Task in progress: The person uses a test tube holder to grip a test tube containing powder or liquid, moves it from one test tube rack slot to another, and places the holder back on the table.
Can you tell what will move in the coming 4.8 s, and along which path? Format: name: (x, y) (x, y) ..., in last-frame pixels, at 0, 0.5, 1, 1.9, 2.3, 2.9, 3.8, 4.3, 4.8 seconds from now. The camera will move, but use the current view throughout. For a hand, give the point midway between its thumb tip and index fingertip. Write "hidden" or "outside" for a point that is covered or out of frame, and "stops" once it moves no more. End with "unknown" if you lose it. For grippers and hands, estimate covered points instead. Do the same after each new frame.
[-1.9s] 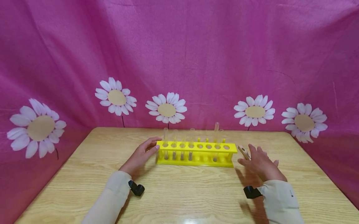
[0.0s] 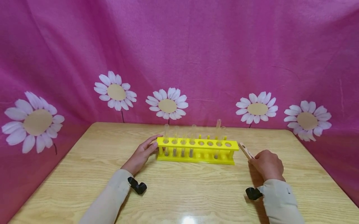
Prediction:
wooden test tube holder: (249, 154) (250, 154) (250, 154) (255, 142) (254, 133) (248, 129) (240, 129) (237, 132) (234, 135)
right hand: (251, 160) (252, 161) (253, 160) (259, 146) (259, 137) (251, 133) (246, 135) (243, 138) (241, 140)

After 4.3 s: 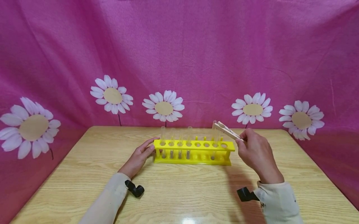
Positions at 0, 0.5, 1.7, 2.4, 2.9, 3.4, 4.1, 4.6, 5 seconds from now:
wooden test tube holder: (231, 133) (229, 136) (225, 141) (225, 141) (227, 134) (229, 131) (230, 126) (226, 128) (223, 131)
glass test tube with powder: (215, 144) (215, 144) (215, 145) (215, 145) (216, 137) (218, 131) (218, 126) (215, 128) (212, 132)
right hand: (238, 139) (236, 141) (233, 146) (233, 146) (234, 140) (235, 137) (237, 133) (233, 134) (230, 137)

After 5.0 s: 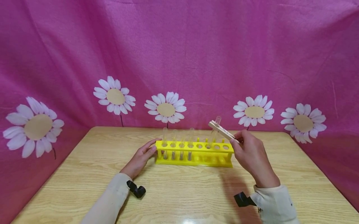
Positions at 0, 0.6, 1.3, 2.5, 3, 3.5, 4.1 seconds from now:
wooden test tube holder: (225, 133) (222, 139) (219, 144) (219, 142) (221, 137) (223, 133) (228, 131)
glass test tube with powder: (214, 133) (211, 140) (208, 146) stops
right hand: (232, 139) (230, 144) (227, 148) (226, 147) (228, 143) (230, 140) (235, 137)

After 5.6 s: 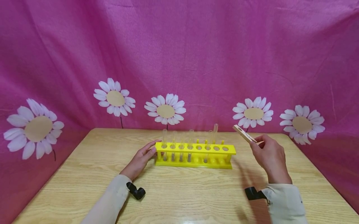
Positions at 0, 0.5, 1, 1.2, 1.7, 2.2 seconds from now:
wooden test tube holder: (247, 137) (251, 144) (250, 151) (249, 154) (249, 159) (249, 160)
right hand: (252, 140) (255, 146) (253, 155) (253, 158) (253, 163) (253, 165)

